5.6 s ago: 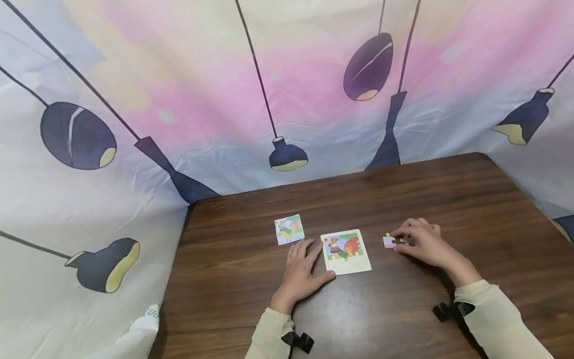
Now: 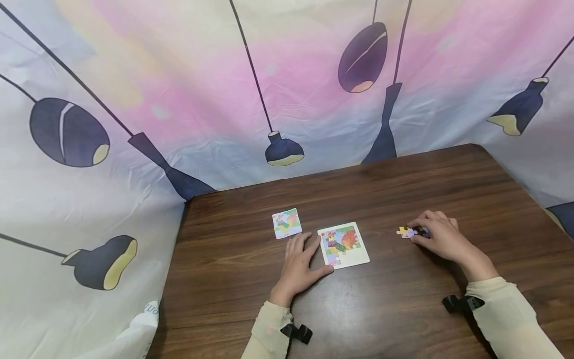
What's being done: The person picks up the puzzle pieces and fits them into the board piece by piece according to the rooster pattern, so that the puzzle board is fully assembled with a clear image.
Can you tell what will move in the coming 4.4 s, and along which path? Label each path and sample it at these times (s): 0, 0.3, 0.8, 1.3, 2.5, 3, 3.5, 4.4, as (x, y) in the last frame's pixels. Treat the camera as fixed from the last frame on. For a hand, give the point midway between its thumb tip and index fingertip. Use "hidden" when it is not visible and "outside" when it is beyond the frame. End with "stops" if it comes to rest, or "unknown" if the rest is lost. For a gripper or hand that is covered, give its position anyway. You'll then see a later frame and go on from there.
yellow and lilac puzzle piece: (406, 232) (407, 231) (392, 233) (372, 240) (346, 256) stops
right hand: (403, 233) (403, 232) (389, 235) (369, 241) (340, 258) (337, 262) (383, 227) (428, 232)

